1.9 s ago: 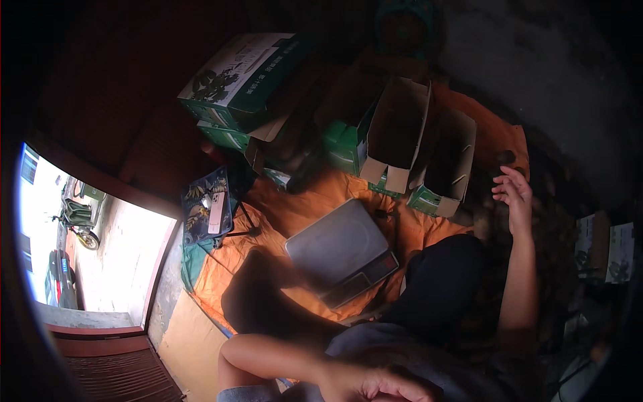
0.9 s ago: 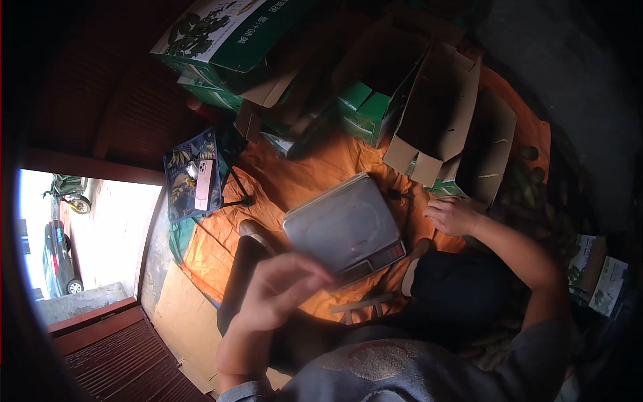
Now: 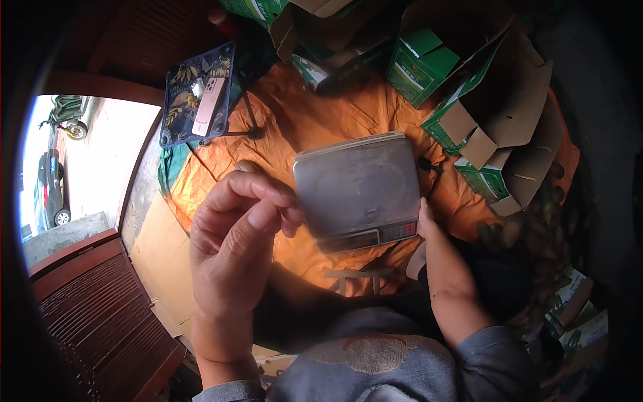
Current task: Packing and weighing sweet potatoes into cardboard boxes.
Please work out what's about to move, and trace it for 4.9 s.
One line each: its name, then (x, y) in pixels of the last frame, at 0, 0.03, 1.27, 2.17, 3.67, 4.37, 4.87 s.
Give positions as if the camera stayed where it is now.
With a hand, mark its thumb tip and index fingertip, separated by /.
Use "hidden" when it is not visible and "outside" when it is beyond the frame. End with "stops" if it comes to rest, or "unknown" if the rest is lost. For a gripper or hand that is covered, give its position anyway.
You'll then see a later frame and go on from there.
open green cardboard box with yellow rope handles: (512, 166) (512, 166) (512, 166) (512, 166) (512, 166) (513, 150) (522, 142)
left hand: (264, 209)/(281, 199) (267, 209)/(284, 199) (268, 195)/(291, 180) (269, 199)/(288, 187) (247, 186)/(261, 169) (289, 138)/(298, 129) (298, 119)/(311, 110)
right hand: (421, 198)/(409, 202) (422, 198)/(409, 202) (418, 195)/(405, 196) (417, 211)/(409, 214) (503, 224)/(500, 222) (516, 185)/(516, 184) (548, 178)/(551, 174)

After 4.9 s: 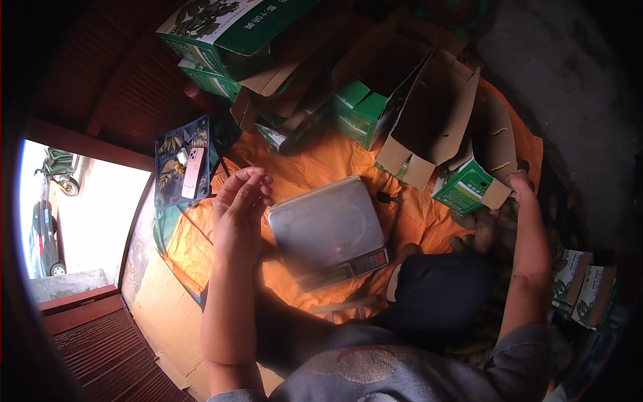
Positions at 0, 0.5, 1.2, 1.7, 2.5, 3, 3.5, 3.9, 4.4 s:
open green cardboard box with yellow rope handles: (480, 153) (530, 200) (418, 275) (313, 242) (323, 241) (325, 241) stops
left hand: (255, 174)/(263, 168) (271, 175)/(278, 169) (315, 281)/(303, 242) (230, 265)/(231, 258) (240, 271)/(239, 264) (242, 274)/(244, 267) (244, 268)/(244, 258) (250, 270)/(249, 264) (228, 250)/(218, 236)
right hand: (511, 179)/(515, 175) (580, 210)/(582, 198) (525, 239)/(521, 229) (367, 201)/(364, 191) (373, 196)/(368, 183) (373, 194)/(364, 184) (372, 197)/(368, 186) (371, 195)/(368, 185) (406, 207)/(386, 179)

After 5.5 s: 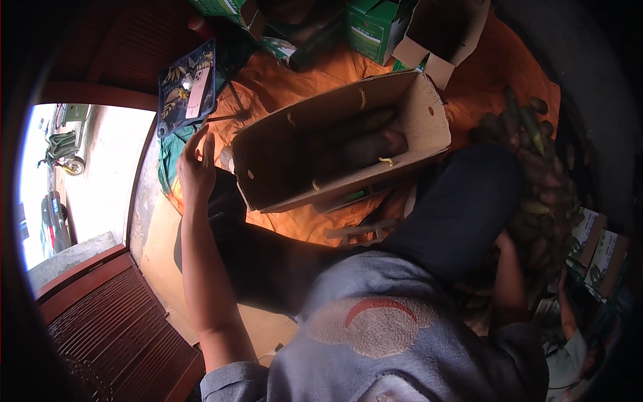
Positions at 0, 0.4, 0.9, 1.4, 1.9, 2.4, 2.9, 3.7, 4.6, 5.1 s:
open green cardboard box with yellow rope handles: (342, 143) (342, 143) (342, 143) (342, 143) (340, 142) (342, 141) (317, 107) (259, 77) (520, 65) (505, 126)
left hand: (211, 134)/(208, 127) (199, 137)/(199, 131) (211, 135)/(209, 129) (222, 137)/(218, 127) (254, 159)/(241, 168) (246, 169)/(241, 169) (209, 149)/(212, 152) (134, 134)/(141, 145) (459, 1)/outside (450, 119)/(441, 122)
right hand: (498, 204)/(500, 194) (502, 202)/(503, 192) (510, 195)/(510, 185) (521, 184)/(519, 175) (481, 91)/(482, 82) (432, 110)/(438, 105) (422, 64)/(425, 63) (386, 13)/(391, 20) unknown

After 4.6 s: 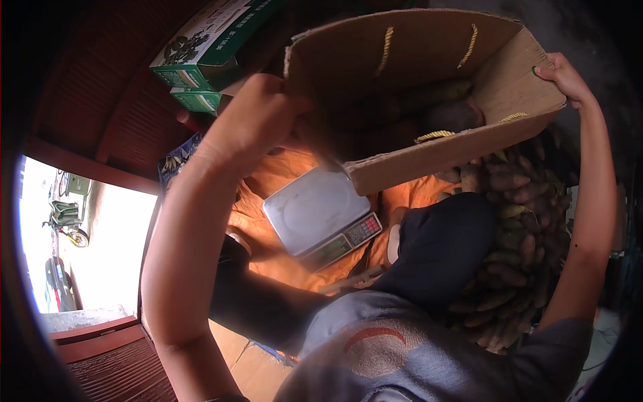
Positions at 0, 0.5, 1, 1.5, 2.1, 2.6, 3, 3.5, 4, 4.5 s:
open green cardboard box with yellow rope handles: (422, 98) (452, 152) (438, 160) (432, 151) stops
left hand: (312, 101)/(308, 99) (393, 165)/(388, 170) (393, 178)/(390, 178) (260, 183)/(260, 168) (199, 191)/(202, 183) (191, 192)/(194, 182) (186, 189)/(190, 179) (189, 183)/(193, 173) stops
right hand: (536, 66)/(532, 64) (517, 121)/(516, 119) (494, 131)/(492, 127) (492, 124)/(493, 107) (384, 155)/(375, 145) (367, 218)/(356, 201) (372, 225)/(362, 200) (374, 226)/(378, 200) (376, 227)/(382, 203) (375, 228)/(380, 211)

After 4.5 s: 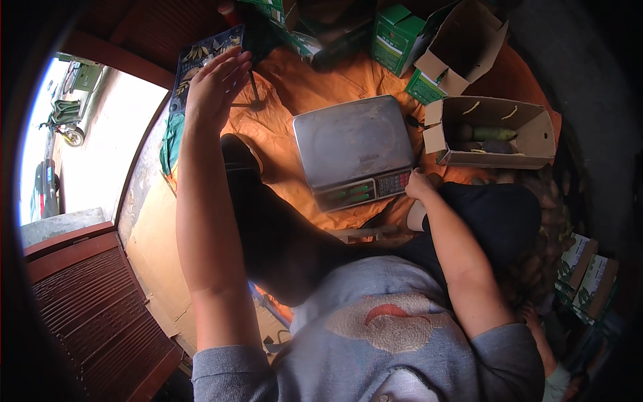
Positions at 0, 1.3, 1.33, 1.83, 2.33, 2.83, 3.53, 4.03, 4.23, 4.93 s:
left hand: (236, 55)/(244, 45) (237, 55)/(245, 45) (237, 55)/(245, 46) (251, 45)/(260, 37) (309, 70)/(311, 65) (390, 89)/(388, 84) (454, 137)/(439, 136) (444, 129)/(427, 124) (447, 129)/(428, 121) (440, 124)/(435, 127)
right hand: (410, 185)/(420, 170) (377, 208)/(391, 189) (377, 208)/(391, 189) (379, 202)/(379, 195) (553, 130)/(555, 119) (550, 138)/(568, 137) (551, 149)/(560, 145) (549, 159)/(549, 158) stops

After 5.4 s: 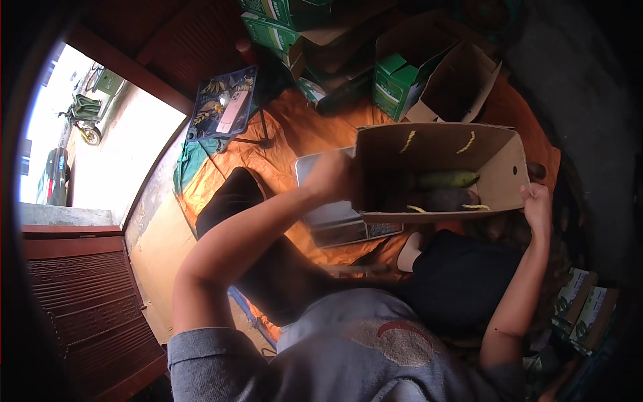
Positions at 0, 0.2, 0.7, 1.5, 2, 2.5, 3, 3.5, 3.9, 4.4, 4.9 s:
open green cardboard box with yellow rope handles: (440, 172) (372, 161) (345, 168) (349, 180) (352, 180) (352, 180) (352, 180) (352, 180) (352, 180) (352, 184) (341, 179)
green sweet potato: hidden hidden hidden hidden hidden (471, 277) (492, 258) (524, 225) (556, 180) (338, 171) hidden
left hand: (357, 174)/(349, 183) (280, 178)/(275, 178) (261, 185)/(259, 189) (266, 190)/(262, 197) (242, 157)/(244, 160) (216, 142)/(219, 139) (215, 150)/(216, 151) (219, 119)/(224, 116) (297, 124)/(298, 114) (297, 145)/(305, 146) (284, 132)/(292, 115)
right hand: (524, 186)/(524, 192) (467, 172)/(474, 183) (432, 170)/(438, 178) (434, 172)/(439, 177) (537, 210)/(538, 201) (470, 292)/(471, 288) (448, 285)/(459, 278) (474, 271)/(485, 264) (559, 187)/(572, 173) (353, 176)/(344, 160) (536, 176)/(539, 166)

